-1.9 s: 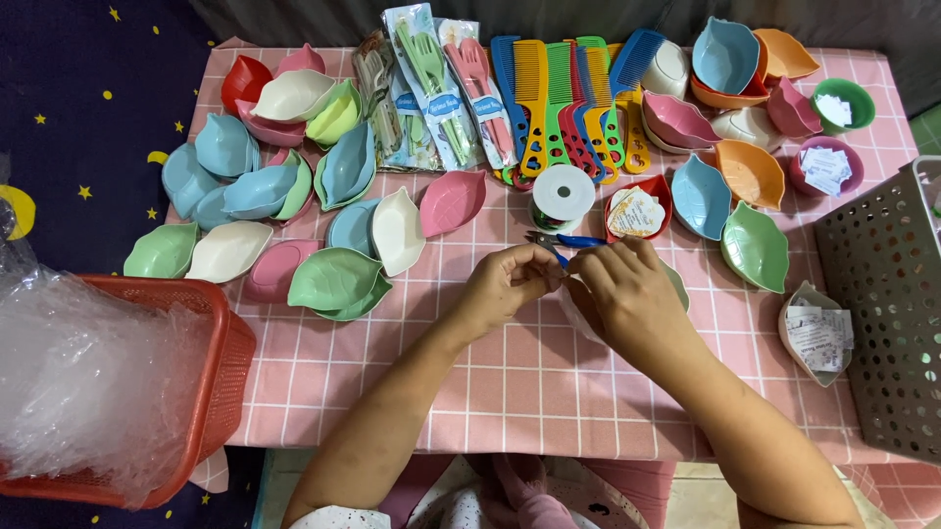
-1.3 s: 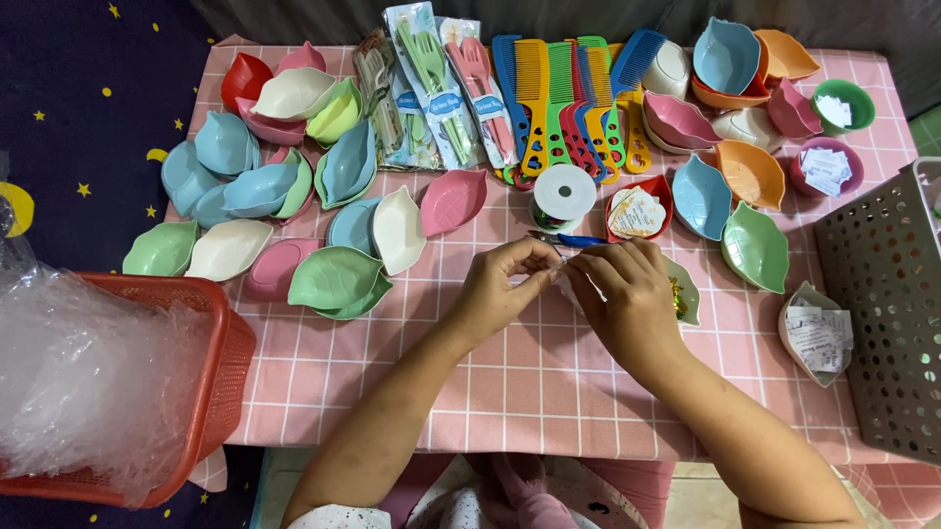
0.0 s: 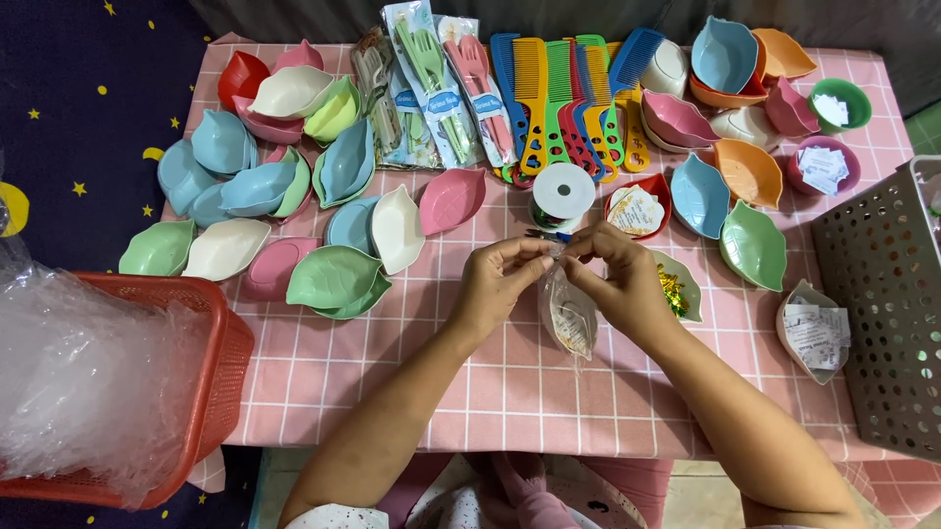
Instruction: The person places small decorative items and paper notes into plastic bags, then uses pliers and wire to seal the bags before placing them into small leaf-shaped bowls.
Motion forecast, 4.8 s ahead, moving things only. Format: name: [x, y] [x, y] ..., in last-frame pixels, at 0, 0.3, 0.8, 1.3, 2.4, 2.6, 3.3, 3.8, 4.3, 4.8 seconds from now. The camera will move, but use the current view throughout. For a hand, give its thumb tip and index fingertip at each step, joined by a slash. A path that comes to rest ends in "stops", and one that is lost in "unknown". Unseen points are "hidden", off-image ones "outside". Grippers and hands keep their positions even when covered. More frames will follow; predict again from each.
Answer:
cream leaf bowl with heart note in clear bag: [570, 313] [565, 322] [552, 316] [548, 320] [545, 317] [541, 313] [558, 322] [555, 331] [551, 326] [568, 310]
left hand: [554, 259]/[557, 243] [549, 262]/[540, 236] [548, 256]/[551, 250] [558, 275]/[560, 257] [559, 262]/[566, 249] [556, 256]/[562, 248] [559, 255]/[559, 244] [553, 254]/[553, 248] [556, 254]/[556, 249] [556, 260]/[546, 234]

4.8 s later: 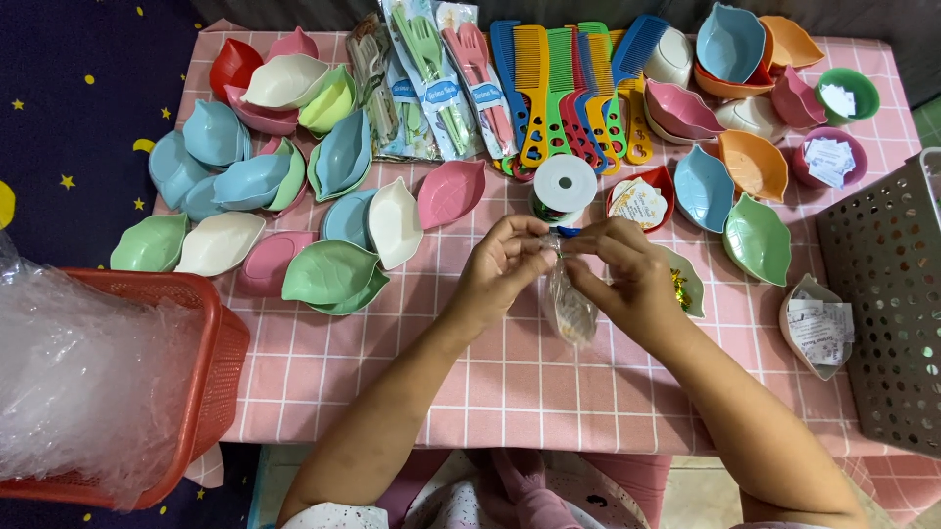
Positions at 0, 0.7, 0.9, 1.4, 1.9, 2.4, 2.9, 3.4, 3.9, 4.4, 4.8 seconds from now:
cream leaf bowl with heart note in clear bag: [569, 306] [555, 306] [556, 313] [559, 322] [519, 263] [541, 299] [548, 316] [561, 325] [535, 329] [536, 328] [543, 316]
small green metallic twist tie: [560, 254] [554, 256] [554, 259] [557, 264] [571, 294] [586, 324] stops
left hand: [556, 254]/[546, 228] [556, 265]/[543, 246] [553, 267]/[541, 249] [559, 278]/[548, 252] [508, 244]/[502, 214] [556, 265]/[545, 233] [556, 255]/[561, 241] [571, 283]/[585, 274] [561, 271]/[567, 290] [556, 279]/[563, 292] [560, 273]/[564, 271]
right hand: [562, 261]/[559, 247] [565, 258]/[564, 251] [563, 261]/[568, 261] [564, 257]/[567, 257] [597, 269]/[598, 259] [574, 272]/[575, 232] [574, 270]/[573, 255] [585, 261]/[583, 260] [583, 282]/[583, 274] [574, 278]/[577, 275] [582, 259]/[581, 245]

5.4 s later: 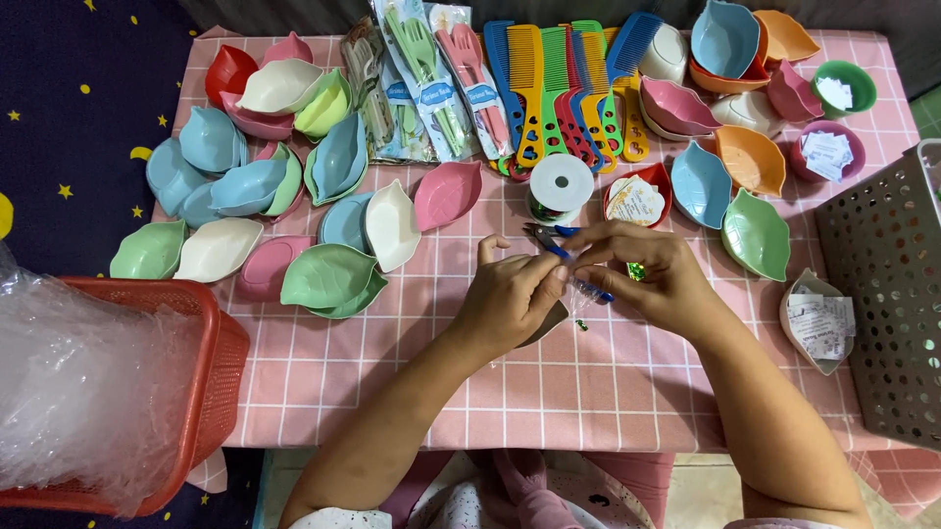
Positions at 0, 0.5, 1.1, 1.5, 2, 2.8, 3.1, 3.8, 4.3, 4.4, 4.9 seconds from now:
cream leaf bowl with heart note in clear bag: [544, 320] [546, 297] [552, 301] [546, 300] [548, 321] [529, 296] [524, 299] [557, 322] stops
left hand: [560, 272]/[562, 276] [550, 261]/[550, 260] [565, 274]/[555, 278] [567, 277]/[559, 282] [559, 288]/[577, 271] [532, 260]/[541, 263] [530, 260]/[539, 251] [560, 288]/[568, 282] [564, 293]/[572, 290] [565, 295]/[574, 290] [564, 284]/[574, 279]
right hand: [571, 270]/[566, 265] [585, 261]/[585, 247] [571, 269]/[569, 259] [572, 262]/[564, 258] [571, 280]/[569, 283] [574, 320]/[573, 318] [590, 290]/[580, 288] [577, 276]/[571, 243] [577, 278]/[574, 256] [578, 277]/[575, 255] [582, 281]/[592, 241]

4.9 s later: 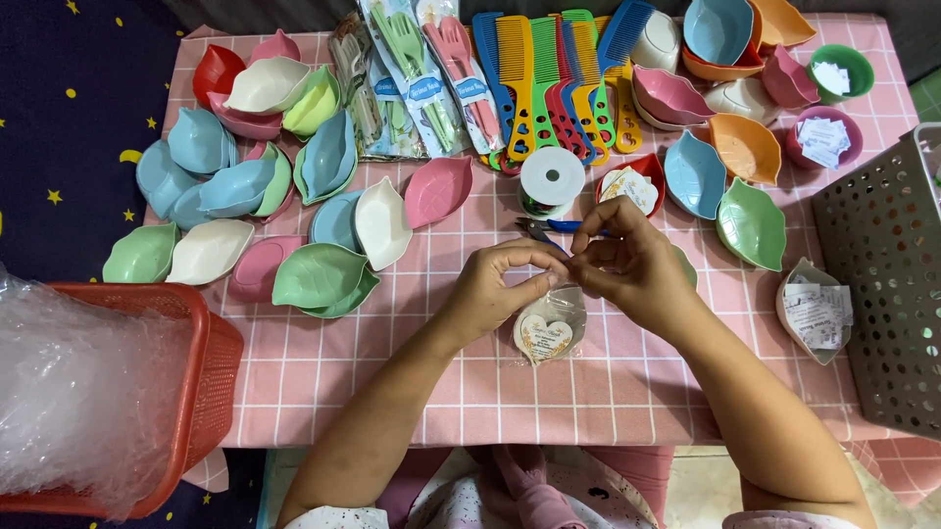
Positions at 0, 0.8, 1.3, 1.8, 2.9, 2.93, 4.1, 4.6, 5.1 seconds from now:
cream leaf bowl with heart note in clear bag: [550, 323] [552, 324] [547, 311] [554, 319] [549, 313] [549, 313] [546, 294] [547, 292] [541, 284]
left hand: [556, 278]/[566, 273] [545, 270]/[555, 255] [544, 266]/[551, 252] [546, 267]/[550, 256] [543, 266]/[553, 260] [544, 265]/[553, 260] [536, 253]/[549, 251] [543, 256]/[543, 255] [541, 250]/[534, 246]
right hand: [575, 275]/[584, 234] [569, 273]/[561, 259] [569, 267]/[568, 259] [553, 283]/[555, 277] [558, 265]/[564, 265] [560, 265]/[564, 265] [557, 254]/[559, 248] [557, 254]/[553, 251] [555, 251]/[551, 251]

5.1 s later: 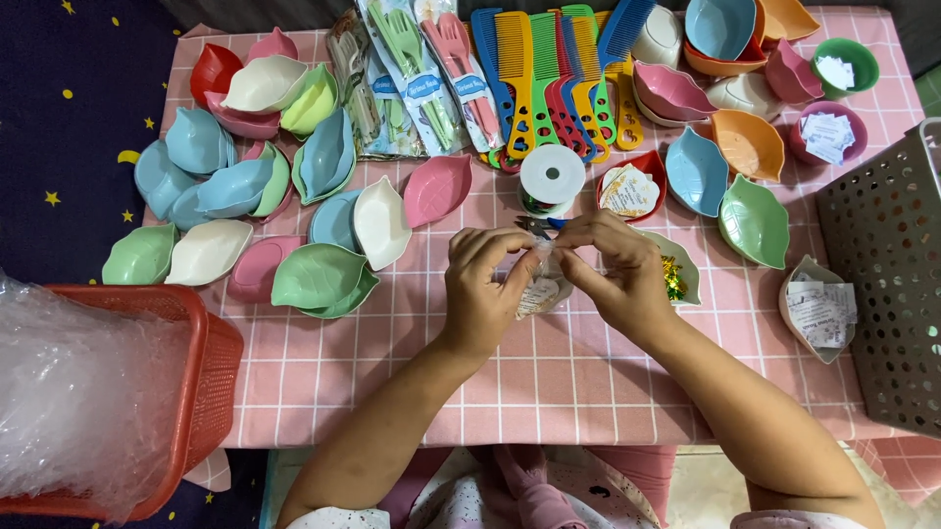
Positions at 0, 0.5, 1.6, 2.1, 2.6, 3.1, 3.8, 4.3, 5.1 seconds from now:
cream leaf bowl with heart note in clear bag: [541, 284] [538, 277] [540, 292] [539, 306] [534, 289] [534, 296] [535, 287] [541, 283] [556, 247]
small green metallic twist tie: hidden hidden hidden hidden hidden [555, 263] [547, 266] [578, 271] hidden
left hand: [541, 249]/[533, 245] [543, 253]/[537, 241] [559, 263]/[551, 256] [564, 275]/[555, 262] [561, 274]/[557, 262] [560, 272]/[554, 262] [556, 271]/[551, 264] [565, 280]/[559, 247] [544, 275]/[552, 267]
right hand: [554, 250]/[550, 250] [552, 248]/[551, 244] [562, 250]/[562, 251] [559, 262]/[564, 262] [565, 257]/[559, 258] [570, 253]/[565, 259] [565, 248]/[562, 257] [572, 247]/[568, 257] [563, 259]/[571, 241]

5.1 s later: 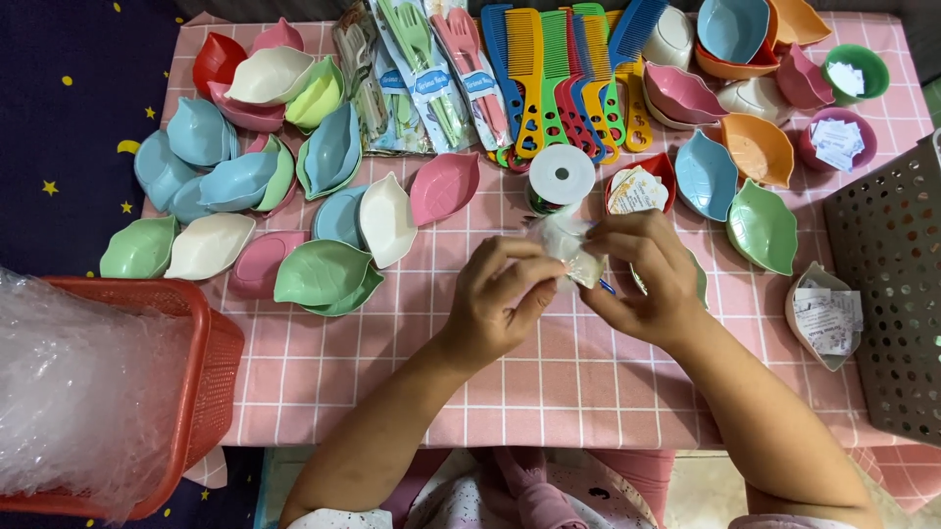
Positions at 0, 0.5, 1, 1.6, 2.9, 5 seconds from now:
cream leaf bowl with heart note in clear bag: [568, 250] [576, 243] [557, 271] [536, 241] [559, 256] [562, 253]
left hand: [555, 278]/[563, 270] [562, 284]/[563, 280] [507, 218]/[506, 227] [471, 201]/[469, 208] [536, 238]/[540, 230] [512, 223]/[513, 215]
right hand: [574, 263]/[584, 244] [594, 254]/[593, 254] [576, 255]/[574, 232] [597, 236]/[594, 229] [535, 287]/[557, 212] outside

